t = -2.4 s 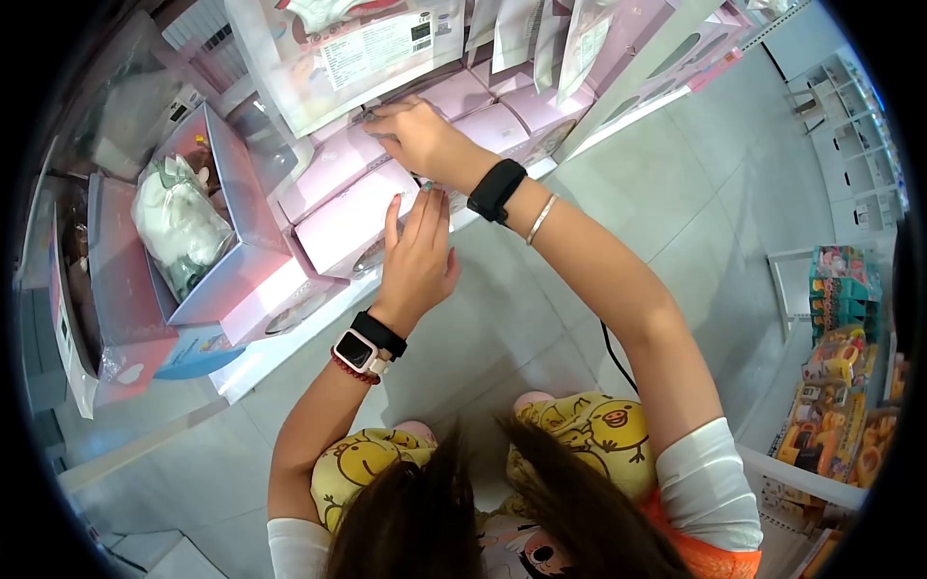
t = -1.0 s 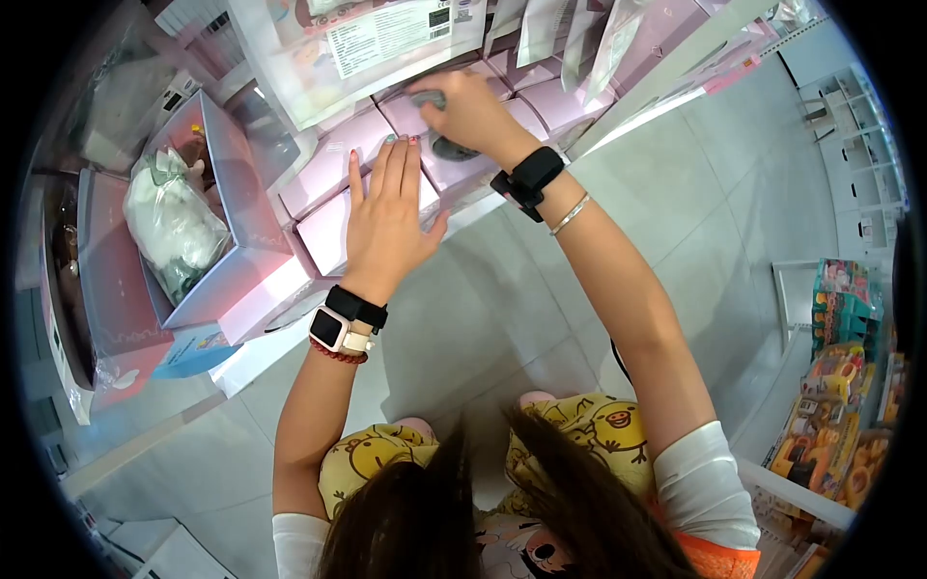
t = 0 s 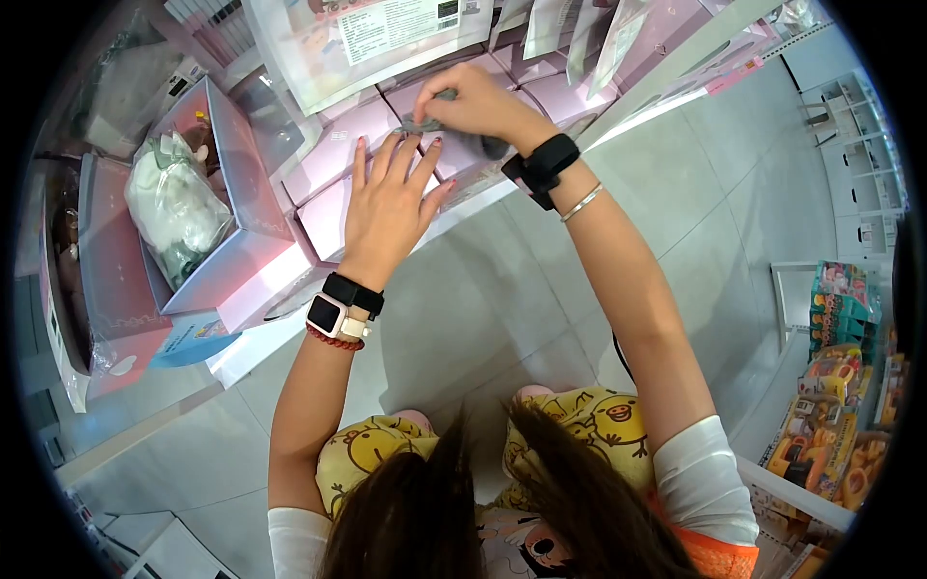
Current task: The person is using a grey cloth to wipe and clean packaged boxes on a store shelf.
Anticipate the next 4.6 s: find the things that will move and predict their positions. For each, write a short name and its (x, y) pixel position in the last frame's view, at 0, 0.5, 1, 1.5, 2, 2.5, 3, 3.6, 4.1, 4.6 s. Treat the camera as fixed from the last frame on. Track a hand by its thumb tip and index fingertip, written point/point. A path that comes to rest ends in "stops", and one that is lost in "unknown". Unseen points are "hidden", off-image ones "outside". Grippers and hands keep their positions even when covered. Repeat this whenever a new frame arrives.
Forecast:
grey striped cloth: (456, 127) (450, 114) (429, 112) (442, 132) (479, 147) (474, 204) (490, 228) (443, 278) (376, 134) (343, 132)
left hand: (450, 181)/(435, 141) (445, 180)/(435, 141) (445, 179)/(437, 143) (442, 181)/(401, 130) (440, 179)/(408, 127) (434, 187)/(410, 128) (458, 235)/(463, 242) (432, 265)/(442, 237) (344, 188)/(323, 162) (313, 169)/(284, 141)
right hand: (432, 98)/(413, 92) (433, 97)/(419, 101) (436, 97)/(419, 92) (448, 131)/(420, 126) (476, 119)/(455, 113) (498, 170)/(462, 149) (530, 198)/(490, 153) (452, 253)/(468, 165) (404, 144)/(371, 102) (339, 149)/(330, 122)

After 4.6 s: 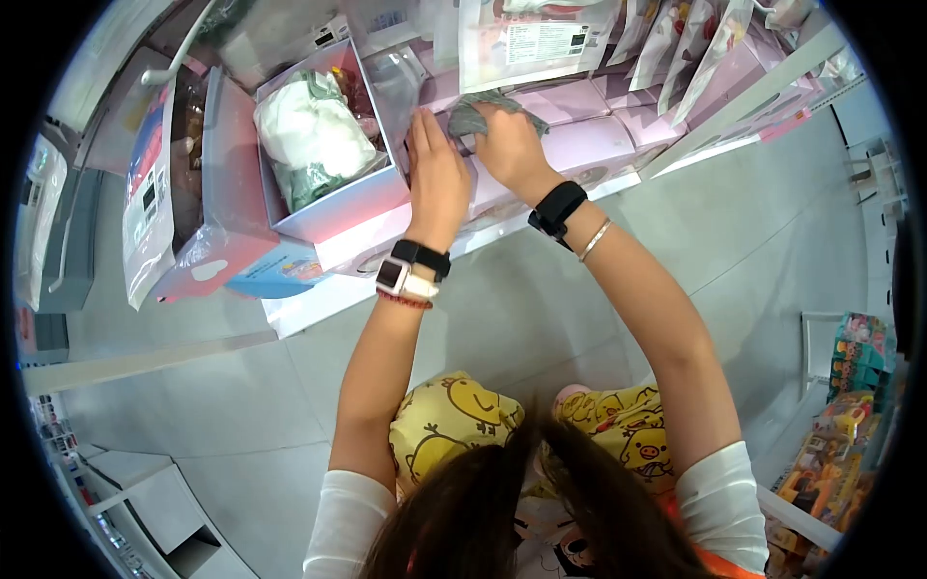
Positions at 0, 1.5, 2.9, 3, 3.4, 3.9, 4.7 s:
grey striped cloth: (485, 114) (483, 129) (507, 196) (498, 198) (505, 199) (438, 221) (423, 224)
open blue-pink box with wrapped doll: (326, 142) (332, 121) (335, 132) (335, 131) (335, 129) stops
clear plastic box lid: (398, 84) (439, 107) (454, 167) (452, 167) (450, 172) (431, 158) (414, 151)
left hand: (454, 140)/(430, 108) (393, 183)/(363, 153) (397, 178)/(371, 149) stops
right hand: (479, 128)/(474, 103) (498, 89)/(500, 81) (488, 142)/(501, 146) (484, 148)/(493, 155) (482, 144)/(493, 152) (475, 173)/(467, 185) (429, 164)/(426, 163)

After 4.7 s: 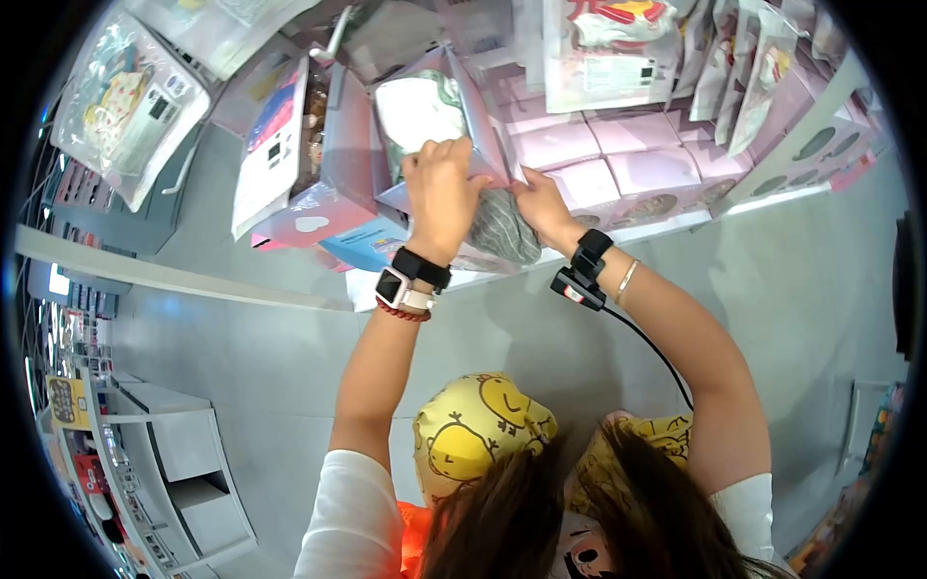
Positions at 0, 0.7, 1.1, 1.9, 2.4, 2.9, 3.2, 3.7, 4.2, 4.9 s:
grey striped cloth: (503, 227) (513, 302) (518, 305) (593, 180) (579, 201) (597, 202) (605, 272) (643, 293) (665, 248) (649, 267)
packet with blue and pink doll outfit: (271, 148) (271, 148) (271, 148) (271, 148) (269, 147) (262, 157) (248, 228) (483, 226) (507, 198) (537, 258)
left hand: (489, 175)/(467, 149) (492, 183)/(481, 158) (493, 208)/(494, 163) (543, 264)/(566, 229) (306, 191)/(243, 145) (268, 193)/(265, 142) (246, 339)/(234, 310) (468, 383)/(502, 369) (379, 296)/(341, 227) (272, 260)/(347, 220)
right hand: (514, 174)/(511, 174) (484, 258)/(494, 237) (487, 272)/(490, 256) (592, 166)/(587, 146) (576, 180)/(570, 157) (594, 181)/(588, 160) (568, 184)/(540, 209) (600, 179)/(550, 145) (610, 117)/(584, 130) (622, 169)/(593, 169)

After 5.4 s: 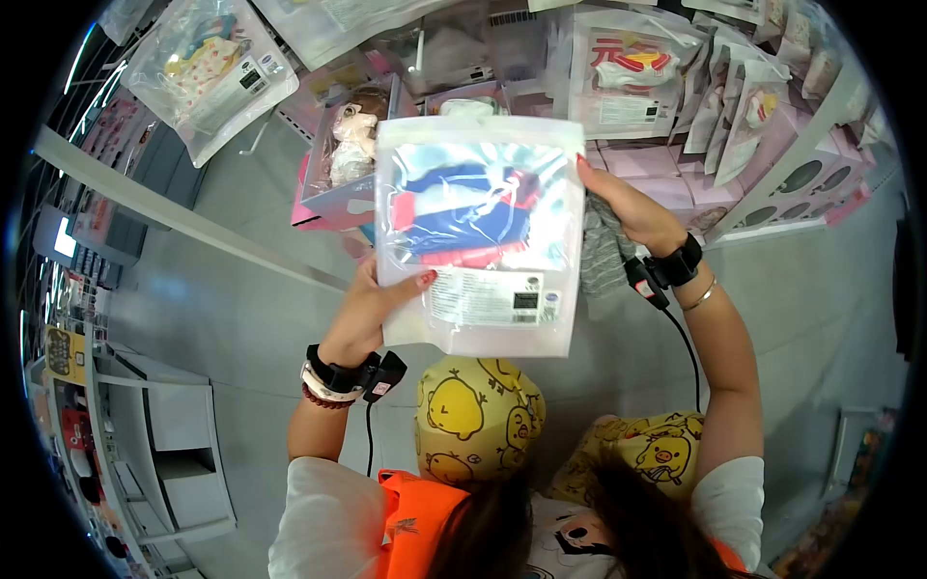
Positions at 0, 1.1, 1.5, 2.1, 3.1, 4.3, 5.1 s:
grey striped cloth: (604, 258) (577, 246) (575, 270) (600, 168) (548, 145) (542, 115) (535, 120)
packet with blue and pink doll outfit: (478, 234) (352, 127) (344, 132) stops
left hand: (432, 271)/(430, 242) (307, 147)/(287, 138) (330, 189)/(302, 164) (568, 264)/(580, 222) (588, 232)/(567, 183) stops
right hand: (576, 150)/(541, 170) (547, 182)/(526, 204) (546, 236)/(529, 238) (598, 183)/(596, 161) (553, 155)/(543, 137) (522, 128)/(519, 120) (532, 131)/(522, 119)

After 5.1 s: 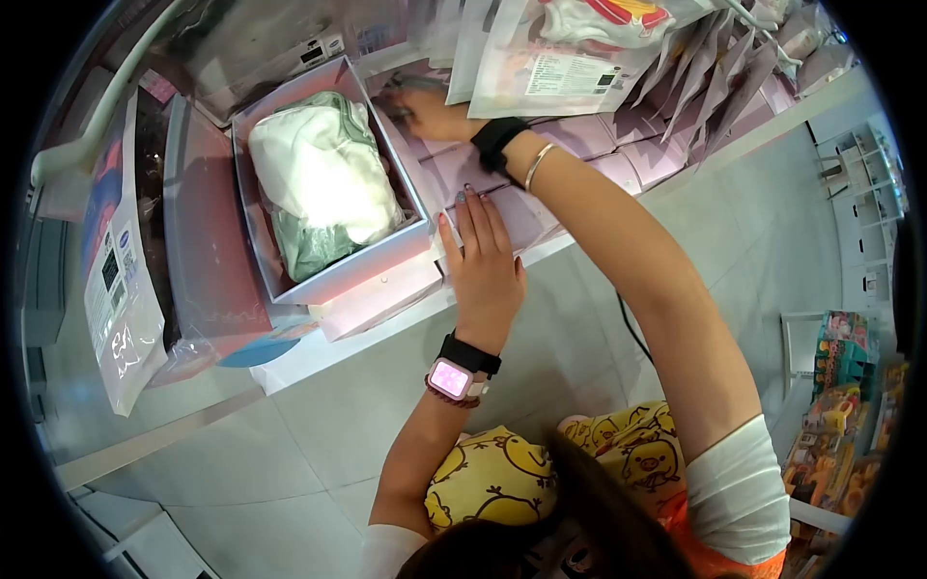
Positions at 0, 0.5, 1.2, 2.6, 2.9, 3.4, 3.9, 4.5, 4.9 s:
grey striped cloth: (401, 96) (409, 77) (396, 77) (429, 103) (393, 101) (408, 81) (420, 81) (425, 90) (480, 111)
right hand: (399, 113)/(381, 97) (376, 106)/(376, 95) (404, 90)/(403, 76) (444, 108)/(437, 98) (414, 98)/(397, 84) (421, 87)/(409, 75) (432, 76)/(412, 60) (451, 101)/(453, 93) (496, 97)/(490, 76)

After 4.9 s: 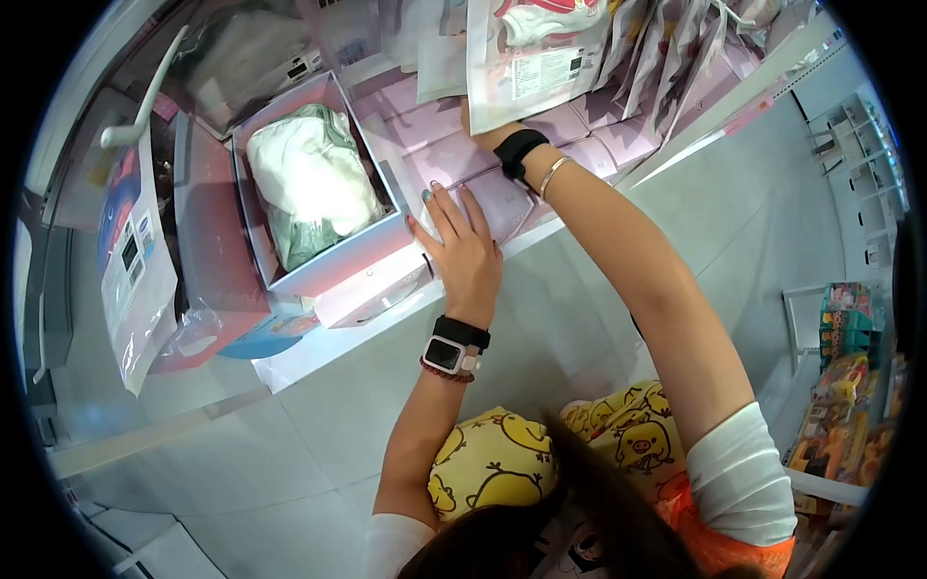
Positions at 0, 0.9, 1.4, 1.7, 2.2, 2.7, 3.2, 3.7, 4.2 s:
grey striped cloth: (446, 119) (572, 172) (609, 194) (569, 134) hidden hidden hidden (540, 129) (552, 114)
left hand: (488, 236)/(460, 185) (515, 247)/(474, 187) (513, 101)/(523, 60) (527, 137)/(523, 76) (527, 134)/(509, 93) (543, 153)/(499, 112) unknown
right hand: (461, 105)/(455, 87) (579, 193)/(570, 167) (615, 211)/(608, 188) (572, 148)/(562, 126) (549, 102)/(543, 95) (509, 106)/(495, 94) (544, 109)/(539, 100) (559, 135)/(540, 116) (552, 126)/(541, 110)

